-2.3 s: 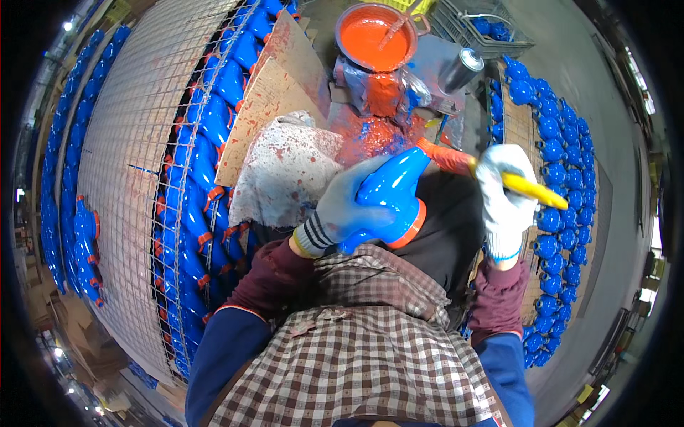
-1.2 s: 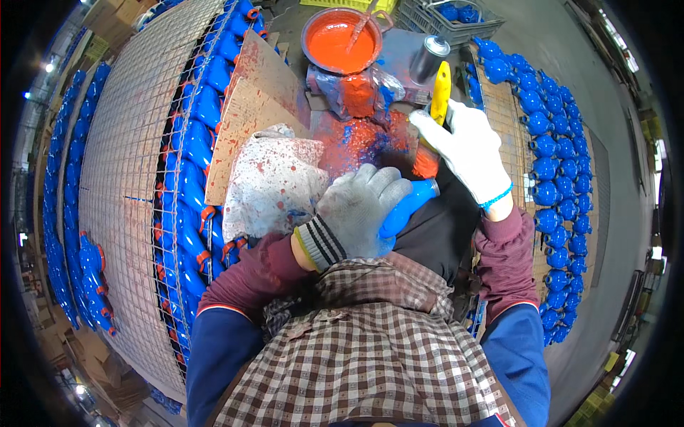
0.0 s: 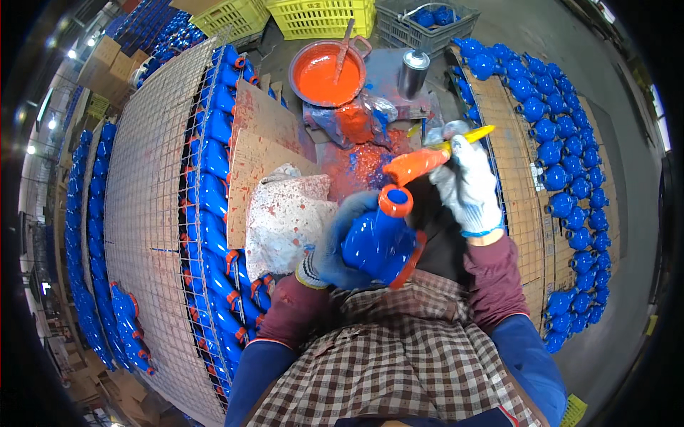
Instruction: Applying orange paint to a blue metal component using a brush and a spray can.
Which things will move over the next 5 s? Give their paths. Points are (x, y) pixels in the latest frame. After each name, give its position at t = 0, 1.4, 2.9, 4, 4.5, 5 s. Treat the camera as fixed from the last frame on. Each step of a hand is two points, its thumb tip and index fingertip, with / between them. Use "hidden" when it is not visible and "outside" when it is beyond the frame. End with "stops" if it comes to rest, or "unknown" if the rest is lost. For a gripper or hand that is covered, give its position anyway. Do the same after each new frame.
yellow-handled paintbrush: (438, 154) (445, 203) (465, 201) (533, 387) (542, 361) (578, 280)
blue metal valve housing: (383, 241) (358, 213) (123, 252) (120, 280) stops
left hand: (368, 277)/(382, 200) (371, 231)/(347, 209) (126, 246)/(117, 242) (121, 178)/(110, 166) (407, 160)/(405, 117) (484, 279)/(502, 240)
right hand: (456, 137)/(447, 127) (434, 221)/(437, 195) (477, 211)/(484, 199) (529, 350)/(531, 359) (541, 349)/(545, 358) (561, 275)/(566, 278)

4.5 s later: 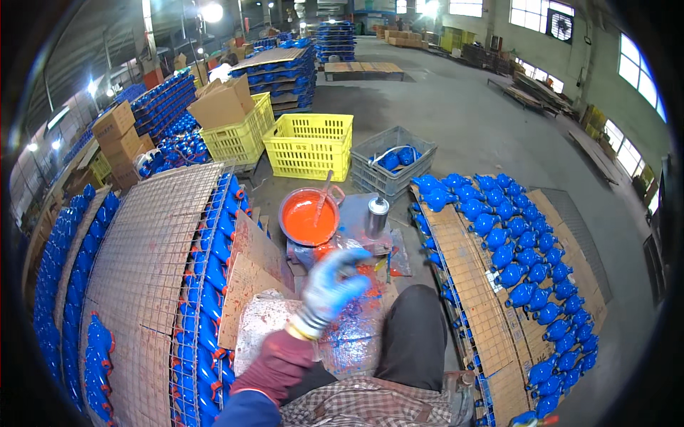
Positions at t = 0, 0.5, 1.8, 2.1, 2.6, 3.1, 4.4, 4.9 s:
yellow-handled paintbrush: (538, 422) (528, 338) (336, 231) (356, 242) (380, 259) (392, 313) (375, 261) (409, 283)
blue metal valve housing: hidden (470, 325) (276, 279) (287, 285) (355, 324) (332, 305) (360, 327) (353, 333)
left hand: (364, 282)/(363, 254) (441, 364)/(454, 333) (244, 280)/(275, 261) (254, 286)/(291, 274) (363, 339)/(349, 311) (353, 323)/(331, 292) (361, 344)/(357, 306) (328, 329)/(353, 312)
right hand: (533, 413)/(540, 418) (510, 341)/(517, 342) (328, 230)/(338, 233) (360, 235)/(355, 237) (359, 264)/(365, 258) (382, 316)/(387, 310) (367, 272)/(370, 264) (409, 280)/(412, 275)

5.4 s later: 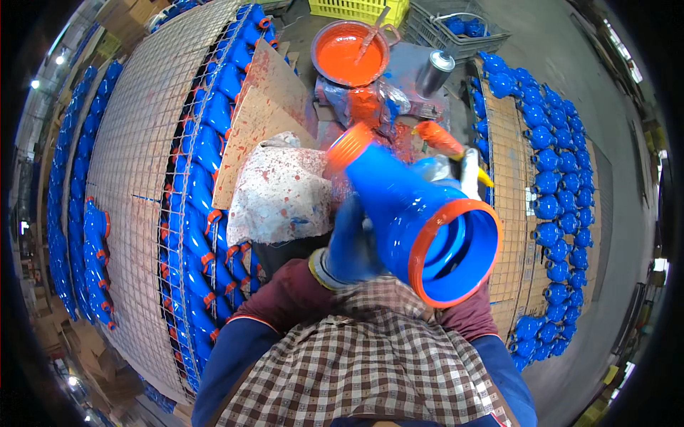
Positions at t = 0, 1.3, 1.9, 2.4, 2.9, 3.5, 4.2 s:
yellow-handled paintbrush: (457, 154) (482, 195) (486, 165) (475, 178) (486, 169) (522, 208) (511, 200)
blue metal valve housing: (419, 222) (396, 215) (403, 212) (392, 182) (396, 197) (355, 145) (93, 196)
left hand: (364, 192)/(419, 192) (381, 245)/(398, 178) (385, 250)/(401, 180) (382, 218)/(376, 184) (383, 224)/(394, 212) (327, 120)/(352, 114) (101, 187)/(85, 182)
right hand: (463, 161)/(466, 146) (492, 195)/(498, 183) (495, 154)/(493, 149) (490, 170)/(483, 168) (465, 165)/(476, 166) (526, 211)/(529, 201) (515, 201)/(520, 180)

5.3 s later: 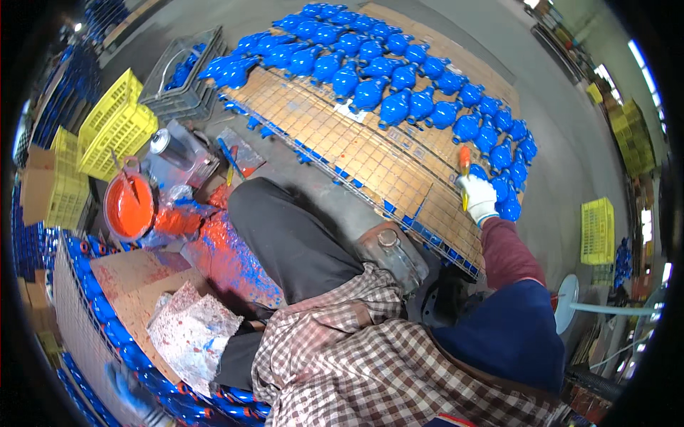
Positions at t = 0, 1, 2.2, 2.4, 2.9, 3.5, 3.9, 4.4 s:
yellow-handled paintbrush: (465, 179) (195, 220) (146, 242) (144, 213) (172, 120) (150, 198) (155, 197) (150, 234)
metal spray can: (171, 149) (171, 149) (160, 265) (163, 245) (165, 155) (161, 151) stops
blue metal valve housing: hidden (133, 273) (152, 260) (149, 265) (147, 277) (150, 283) (143, 292) (187, 306)
left hand: (117, 376)/(114, 362) (138, 305)/(132, 258) (133, 273)/(136, 250) (134, 278)/(135, 257) (134, 282)/(134, 264) (141, 289)/(143, 271) (127, 308)/(127, 275) (209, 307)/(161, 304)
right hand: (464, 190)/(462, 183) (196, 238)/(189, 219) (176, 274)/(149, 263) (166, 244)/(142, 224) (163, 149)/(166, 121) (147, 196)/(150, 192) (151, 198)/(159, 195) (146, 248)/(146, 232)

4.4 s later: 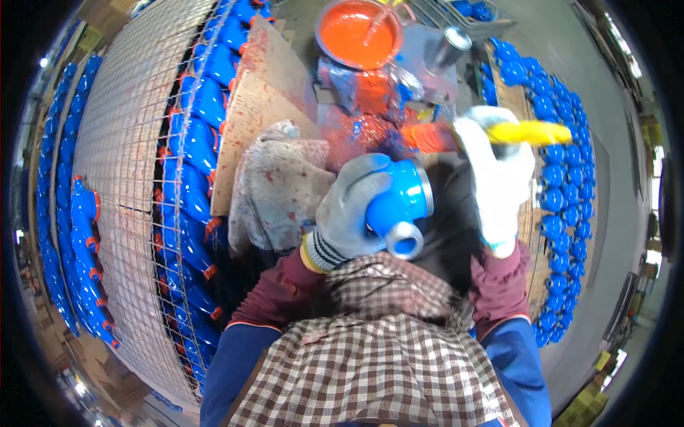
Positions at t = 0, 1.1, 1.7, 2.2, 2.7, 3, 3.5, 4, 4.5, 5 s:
yellow-handled paintbrush: (483, 135) (507, 235) (520, 161) (505, 171) (472, 172) (487, 161) (500, 149) (525, 225) (468, 174) (534, 192)
blue metal valve housing: (400, 203) (399, 205) (405, 216) (415, 213) (422, 236) (446, 241) (441, 235) (434, 217) (425, 269) (424, 209)
left hand: (403, 220)/(389, 173) (349, 180)/(428, 181) (411, 230)/(411, 173) (412, 241)/(414, 181) (376, 216)/(425, 205) (390, 198)/(450, 201) (434, 238)/(455, 214) (429, 250)/(442, 184) (384, 277)/(450, 214) (417, 240)/(433, 186)
right hand: (462, 131)/(471, 120) (494, 241)/(514, 227) (507, 157)/(511, 146) (479, 169)/(490, 164) (491, 188)/(471, 175) (482, 175)/(484, 159) (489, 158)/(487, 143) (509, 215)/(521, 211) (489, 166)/(475, 151) (550, 181)/(545, 173)

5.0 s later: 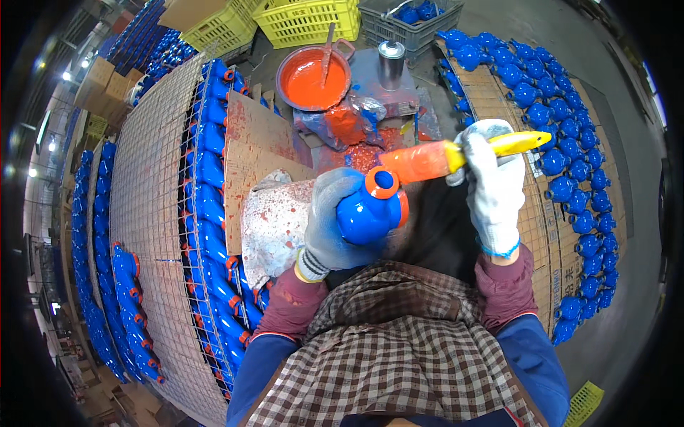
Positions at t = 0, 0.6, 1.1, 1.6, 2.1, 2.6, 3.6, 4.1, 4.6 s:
yellow-handled paintbrush: (464, 155) (446, 170) (482, 128) (509, 159) (461, 167) (548, 211) (588, 203) (427, 189) (378, 93)
blue metal valve housing: (371, 207) (359, 207) (364, 200) (282, 146) (124, 225) hidden hidden (123, 235) (123, 235)
blue metal valve housing: hidden hidden hidden hidden hidden hidden (529, 197) (337, 161) (281, 144)
left hand: (382, 237)/(363, 185) (370, 233)/(365, 224) (375, 220)/(351, 187) (245, 141)/(265, 126) (132, 219)/(123, 211) (119, 230)/(114, 225) (467, 265)/(477, 231) (309, 156)/(333, 125) (247, 151)/(278, 122)
right hand: (473, 137)/(470, 133) (448, 152)/(447, 157) (476, 122)/(476, 116) (511, 169)/(519, 149) (455, 183)/(467, 150) (538, 207)/(542, 196) (571, 199)/(583, 197) (408, 219)/(424, 206) (379, 89)/(378, 82)

